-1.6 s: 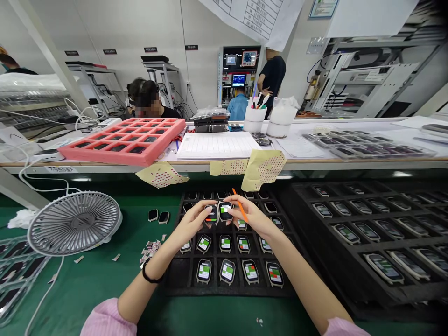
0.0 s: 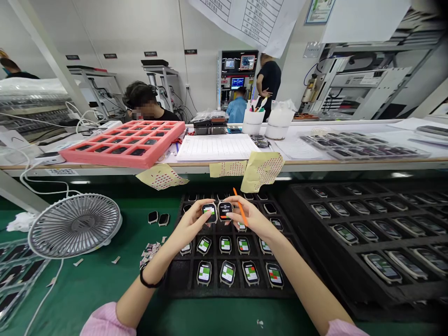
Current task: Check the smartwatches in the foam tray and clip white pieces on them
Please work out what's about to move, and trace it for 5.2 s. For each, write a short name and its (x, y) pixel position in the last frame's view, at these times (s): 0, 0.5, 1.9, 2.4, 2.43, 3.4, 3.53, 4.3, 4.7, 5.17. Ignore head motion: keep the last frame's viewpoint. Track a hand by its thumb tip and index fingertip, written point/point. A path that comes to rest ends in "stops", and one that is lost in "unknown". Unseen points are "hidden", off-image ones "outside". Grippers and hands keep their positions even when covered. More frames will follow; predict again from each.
silver smartwatch body: (225, 211) (228, 215) (230, 214) (230, 214) (230, 214) (232, 218) (230, 216) (228, 210) (230, 211) (231, 214)
right hand: (226, 213)/(224, 203) (228, 206)/(226, 205) (227, 209)/(227, 205) (229, 205)/(228, 205) (229, 205)/(228, 205) (226, 208)/(228, 208) (226, 211)/(227, 207) (229, 210)/(227, 202) (226, 216)/(228, 204) (224, 216)/(228, 206)

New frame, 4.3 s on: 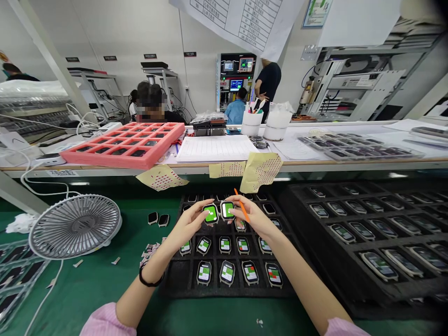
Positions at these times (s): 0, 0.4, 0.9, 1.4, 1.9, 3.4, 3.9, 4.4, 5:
orange stick tool: (242, 205) (242, 206) (241, 208) (240, 209) (234, 215) (271, 224) (274, 234) (272, 234) (272, 223)
silver smartwatch body: (210, 214) (210, 214) (208, 220) (208, 211) (210, 221) (218, 224) (218, 225) (219, 227) (219, 222)
silver smartwatch body: (227, 210) (230, 211) (231, 214) (227, 213) (219, 216) (224, 222) (225, 223) (227, 225) (225, 219)
left hand: (210, 210)/(214, 202) (216, 217)/(216, 205) (213, 209)/(216, 211) (214, 221)/(213, 200) (214, 224)/(219, 210) (216, 231)/(221, 212) stops
right hand: (228, 210)/(226, 202) (226, 216)/(227, 204) (224, 216)/(228, 207) (224, 214)/(224, 205) (219, 221)/(215, 205) (271, 208)/(248, 229) (267, 218)/(240, 231) (264, 220)/(239, 236) (254, 214)/(244, 227)

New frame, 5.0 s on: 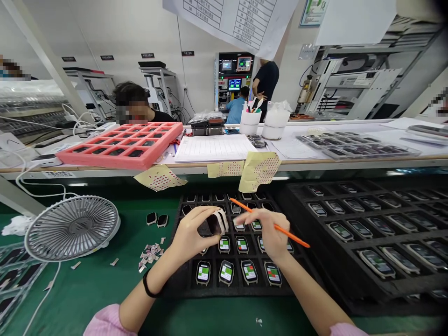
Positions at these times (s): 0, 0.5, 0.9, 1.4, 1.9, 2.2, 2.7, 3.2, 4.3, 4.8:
orange stick tool: (270, 223) (240, 217) (248, 212) (214, 216) (259, 210) (261, 213) (265, 215) (250, 203) (246, 205) (246, 205)
silver smartwatch body: (217, 222) (210, 223) (203, 211) (189, 220) (187, 227) (187, 227) (187, 227) hidden hidden hidden
silver smartwatch body: (223, 219) (218, 222) (229, 213) (205, 222) (203, 224) (203, 224) (203, 224) hidden hidden hidden
silver smartwatch body: (239, 226) (239, 226) (239, 226) (239, 226) (239, 226) (242, 226) (243, 224) (221, 213) stops
silver smartwatch body: (257, 225) (257, 225) (257, 225) (257, 225) (257, 225) (256, 226) (259, 220) (239, 214) stops
left hand: (214, 231)/(221, 211) (224, 231)/(220, 208) (210, 220)/(204, 199) (194, 227)/(195, 214) (233, 229)/(231, 224) (243, 219)/(237, 220) (244, 230)/(244, 216) (223, 213)/(222, 200) (220, 209)/(221, 204) (215, 206)/(220, 204)
right hand: (252, 214)/(242, 227) (221, 221)/(238, 222) (232, 210)/(246, 217) (204, 220)/(212, 220) (254, 211)/(254, 214) (256, 215)/(253, 216) (256, 208)/(251, 210) (236, 211)/(232, 202) (232, 211)/(230, 205) (234, 208)/(229, 205)

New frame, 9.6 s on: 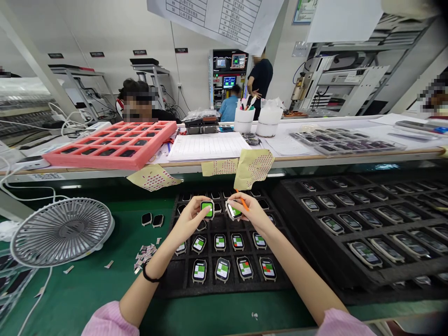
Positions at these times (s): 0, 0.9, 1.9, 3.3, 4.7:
orange stick tool: (243, 202) (238, 203) (232, 210) (246, 203) (279, 231)
silver smartwatch body: (207, 209) (207, 208) (209, 218) (215, 223) (218, 227)
silver smartwatch body: (233, 210) (228, 208) (217, 218) (223, 221) (226, 226)
left hand: (211, 206)/(211, 203) (211, 207)/(210, 201) (219, 225)/(222, 209) (216, 229)/(221, 211) (220, 236)/(223, 214)
right hand: (228, 202)/(228, 202) (225, 216)/(225, 202) (220, 211)/(216, 207) (237, 210)/(230, 197) (270, 227)/(246, 233)

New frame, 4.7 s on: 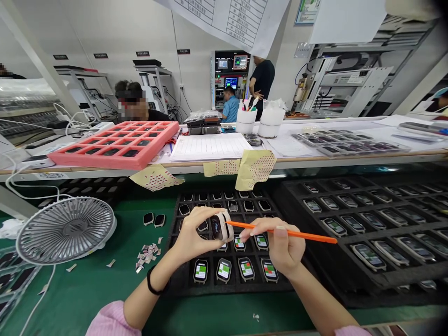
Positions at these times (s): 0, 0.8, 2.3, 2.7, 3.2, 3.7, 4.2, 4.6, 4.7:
orange stick tool: (281, 231) (262, 214) (249, 203) (265, 209) (272, 215) (278, 213) (241, 208) (241, 201) (241, 202)
silver smartwatch body: (221, 227) (221, 220) (217, 215) (219, 225) stops
silver smartwatch body: (228, 226) (227, 219) (235, 211) (237, 224) stops
silver smartwatch body: hidden hidden hidden hidden (183, 243) (180, 237) (208, 220) (208, 207) (207, 207)
silver smartwatch body: hidden hidden hidden hidden (267, 219) (269, 213) (229, 216) (225, 206) (225, 206)
left hand: (222, 236)/(225, 214) (223, 228)/(224, 210) (221, 226)/(220, 211) (210, 224)/(205, 218) (191, 244)/(186, 238) (186, 245)/(186, 229) (210, 220)/(212, 211) (209, 203)/(212, 198) (210, 204)/(212, 198)
right hand: (273, 227)/(248, 234) (251, 209)/(244, 217) (235, 208)/(248, 208) (254, 207)/(259, 214) (272, 212)/(265, 215) (267, 207)/(264, 209) (232, 213)/(227, 209) (228, 203)/(223, 197) (227, 205)/(223, 198)

